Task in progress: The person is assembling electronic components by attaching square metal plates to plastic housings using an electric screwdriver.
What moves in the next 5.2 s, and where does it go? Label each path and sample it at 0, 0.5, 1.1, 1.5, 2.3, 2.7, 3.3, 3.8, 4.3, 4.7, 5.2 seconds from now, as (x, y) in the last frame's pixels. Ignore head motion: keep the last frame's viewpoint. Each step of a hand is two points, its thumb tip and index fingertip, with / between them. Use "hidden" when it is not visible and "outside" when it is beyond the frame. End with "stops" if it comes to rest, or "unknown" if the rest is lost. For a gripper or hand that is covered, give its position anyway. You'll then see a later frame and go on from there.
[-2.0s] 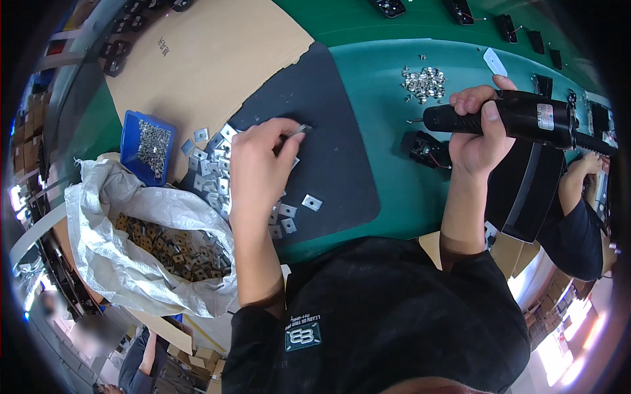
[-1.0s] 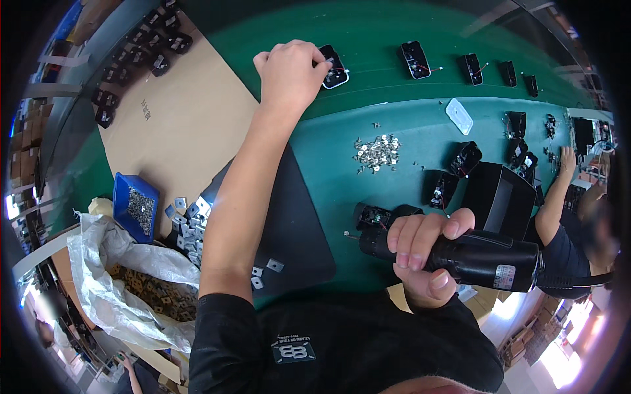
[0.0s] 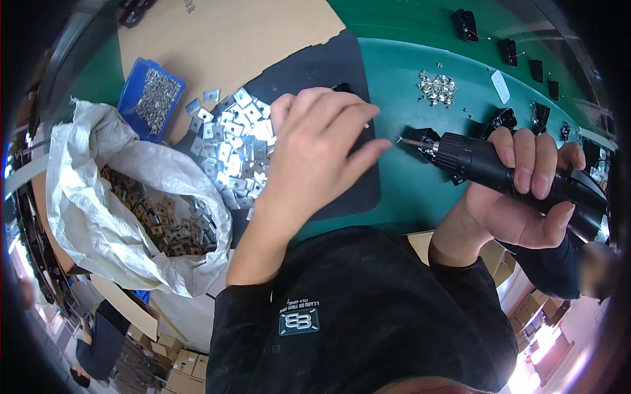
black electric screwdriver: (513, 175) (501, 190) (484, 139) (454, 86) (437, 83) (446, 91) (461, 134) (480, 150) (508, 82) (537, 109) (511, 80)
black plastic housing: (345, 91) (345, 91) (347, 114) (350, 115) (350, 113) (352, 113) outside outside outside stops
black plastic housing: (419, 141) (419, 141) (419, 141) (419, 141) (419, 141) (419, 141) (419, 141) (419, 141) (419, 141) (438, 151) (408, 106)
square metal plate: (363, 56) (338, 105) (342, 102) (342, 102) (343, 100) (280, 19) outside outside hidden hidden hidden
small silver screw: (399, 140) (382, 160) (364, 126) hidden hidden hidden hidden hidden hidden hidden hidden
left hand: (374, 143)/(371, 113) (381, 166)/(379, 154) (361, 147)/(348, 82) (348, 135)/(339, 81) (352, 130)/(345, 82) (352, 133)/(348, 81) outside outside (391, 34)/outside (424, 168)/(442, 125) (404, 130)/(421, 111)
right hand: (562, 232)/(577, 164) (553, 260)/(576, 182) (535, 176)/(534, 102) (464, 95)/(460, 43) (422, 83)/(444, 52) (439, 100)/(460, 54) (428, 128)/(444, 99) (442, 146)/(465, 100) (488, 53)/(510, 52) (533, 84)/(550, 75) (495, 55)/(514, 48)

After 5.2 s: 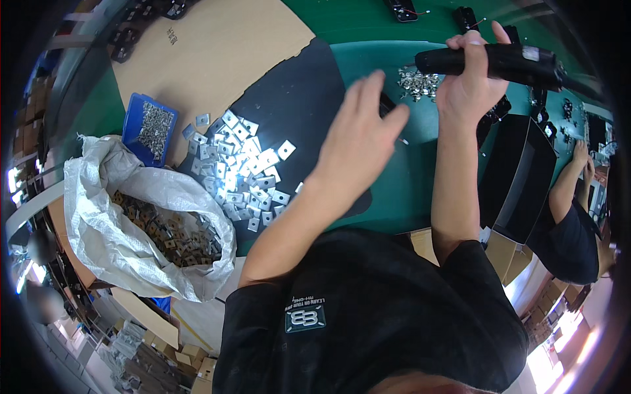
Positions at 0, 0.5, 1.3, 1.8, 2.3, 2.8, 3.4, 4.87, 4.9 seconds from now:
black electric screwdriver: (490, 62) (516, 114) (494, 136) (494, 136) (479, 138) (472, 155) (471, 158) (410, 65) (409, 65)
black plastic housing: (386, 106) (316, 91) (316, 91) (315, 90) (317, 91) (317, 91) (317, 91) (326, 103) (326, 103)
square metal plate: hidden hidden (309, 103) (314, 86) (316, 89) (316, 89) (316, 89) (321, 97) (321, 97)
small silver screw: hidden hidden (398, 116) (395, 116) (364, 132) (352, 162) (358, 161) hidden hidden
left hand: (386, 131)/(400, 110) (288, 137)/(301, 103) (305, 113)/(298, 107) (315, 87)/(304, 73) (342, 135)/(347, 110) (357, 167)/(358, 154) (360, 167)/(359, 157) (334, 129)/(318, 81) (334, 129)/(318, 81)
right hand: (468, 38)/(489, 26) (530, 110)/(543, 82) (504, 139)/(518, 89) (504, 147)/(517, 90) (535, 176)/(534, 98) (541, 195)/(536, 110) (537, 196)/(532, 115) (394, 58)/(406, 13) (395, 58)/(405, 13)

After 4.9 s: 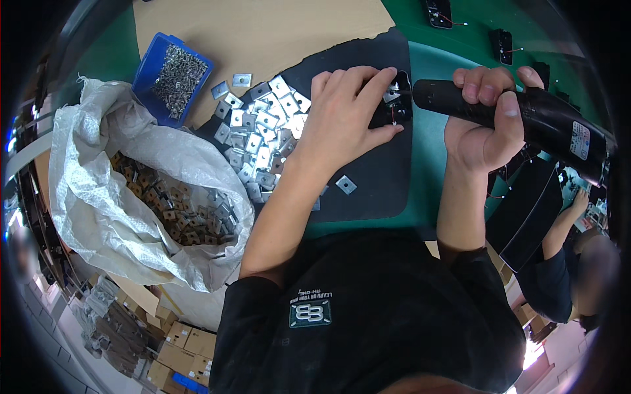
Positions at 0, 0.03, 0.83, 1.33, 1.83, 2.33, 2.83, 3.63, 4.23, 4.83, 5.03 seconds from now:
black electric screwdriver: (513, 113) (512, 113) (512, 119) (524, 99) (562, 125) (569, 142) (542, 86) (560, 108) (572, 132) (570, 165) (569, 167)
black plastic housing: (395, 100) (395, 100) (396, 97) outside outside stops
black plastic housing: (439, 12) (439, 12) (439, 12) (439, 12) (439, 12) (439, 12) (439, 12) outside (364, 49) hidden hidden
square metal plate: (392, 93) (392, 93) (393, 91) outside outside stops
square metal plate: hidden hidden hidden hidden hidden hidden (298, 73) outside (400, 49) hidden hidden
small silver screw: hidden hidden hidden hidden hidden hidden hidden hidden (500, 114) (485, 138) (472, 134)
left hand: (391, 127)/(394, 75) (391, 127)/(394, 75) (393, 125)/(391, 69) outside outside (259, 99)/(269, 76) (303, 80)/(285, 77) outside (392, 35)/(397, 16) (451, 135)/(452, 115) (450, 130)/(449, 121)
right hand: (507, 102)/(523, 65) (507, 103)/(523, 64) (480, 105)/(512, 72) (495, 87)/(500, 53) (565, 117)/(564, 81) (578, 140)/(579, 93) (520, 66)/(525, 53) (543, 87)/(548, 67) (575, 121)/(574, 92) (594, 190)/(603, 133) unknown

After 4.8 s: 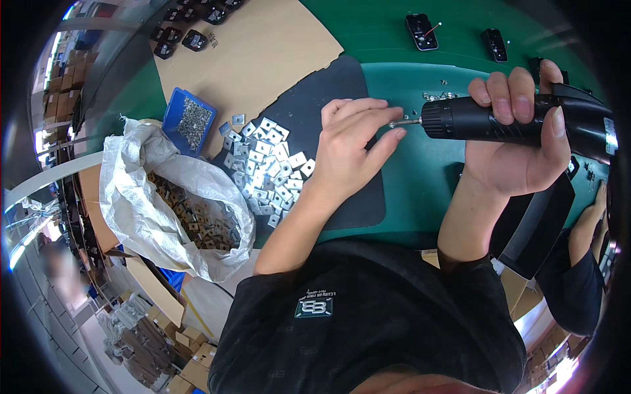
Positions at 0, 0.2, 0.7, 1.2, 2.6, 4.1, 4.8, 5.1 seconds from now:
black electric screwdriver: (515, 118) (512, 120) (500, 112) (447, 93) (428, 90) (499, 77) (506, 76) (504, 74)
black plastic housing: hidden hidden hidden (341, 131) (350, 122) (182, 59) stops
square metal plate: hidden hidden hidden (347, 122) (349, 115) hidden (181, 56) (181, 56)
small silver screw: (392, 124) (393, 126) (377, 126) (337, 122) hidden hidden hidden hidden
left hand: (401, 137)/(396, 117) (399, 132)/(395, 124) (390, 130)/(385, 122) (352, 167)/(345, 93) (360, 140)/(352, 95) (194, 65)/(169, 47) (317, 17)/(307, 17) (319, 17)/(305, 19)
right hand: (562, 135)/(543, 57) (564, 140)/(546, 57) (542, 122)/(520, 44) (419, 88)/(427, 44) (376, 91)/(403, 63) (473, 66)/(481, 34) stops

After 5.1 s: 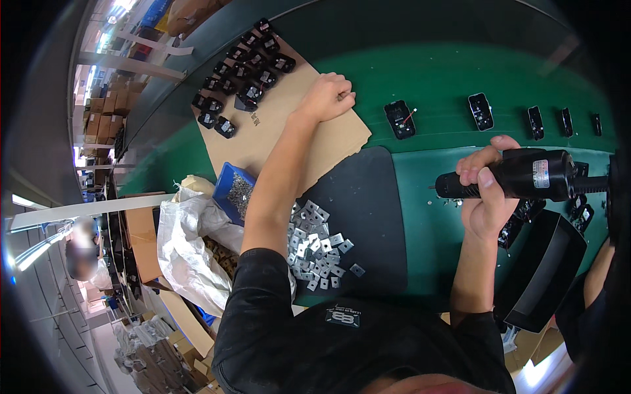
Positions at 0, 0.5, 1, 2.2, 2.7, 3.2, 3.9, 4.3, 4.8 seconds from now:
black electric screwdriver: (508, 177) (494, 173) (496, 177) (516, 196) (493, 191) (501, 194) (506, 201) (485, 207) (521, 210)
black plastic housing: (399, 119) (399, 119) (399, 119) (393, 225) (389, 225) (389, 225) (391, 232) (382, 240) (382, 240)
square metal plate: hidden hidden hidden hidden hidden (340, 224) (395, 216) stops
brown cardboard sheet: (278, 128) (287, 123) (283, 125) (279, 164) stops
left hand: (352, 96)/(340, 98) (361, 104)/(350, 105) (353, 96)/(351, 87) (405, 236)/(400, 192) (306, 231)/(311, 220) (343, 230)/(334, 226) (392, 215)/(390, 199) (373, 229)/(372, 217) (421, 217)/(418, 211)
right hand: (480, 172)/(495, 134) (466, 170)/(482, 134) (466, 173)/(478, 134) (522, 192)/(523, 139) (514, 183)/(504, 135) (521, 187)/(515, 134) (519, 196)/(513, 141) (492, 204)/(484, 145) (546, 211)/(547, 152)

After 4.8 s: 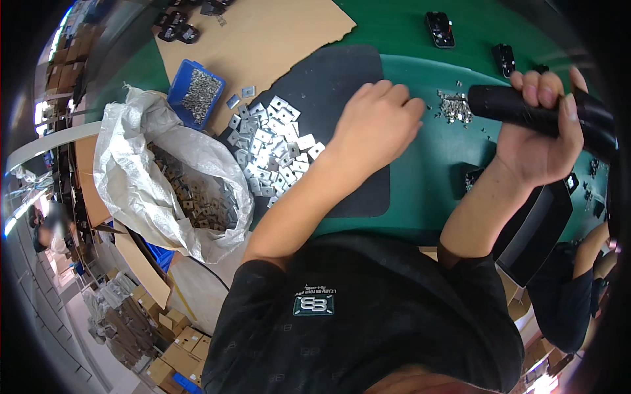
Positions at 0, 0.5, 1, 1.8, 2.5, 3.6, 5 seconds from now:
black electric screwdriver: (542, 113) (559, 129) (549, 153) (537, 160) (551, 150) (558, 130) (512, 91)
brown cardboard sheet: (249, 47) (249, 47) (249, 47) (249, 47) (238, 35) (249, 31) (290, 53)
small silver screw: hidden hidden (411, 125) (405, 136) (428, 129) (424, 114) (407, 91)
left hand: (414, 124)/(412, 116) (419, 112)/(417, 107) (403, 128)/(400, 120) (401, 142)/(391, 134) (349, 5)/outside (368, 66)/(359, 62) (194, 17)/(190, 27)
right hand: (569, 116)/(564, 64) (578, 134)/(580, 85) (592, 211)/(603, 137) (586, 225)/(602, 146) unknown

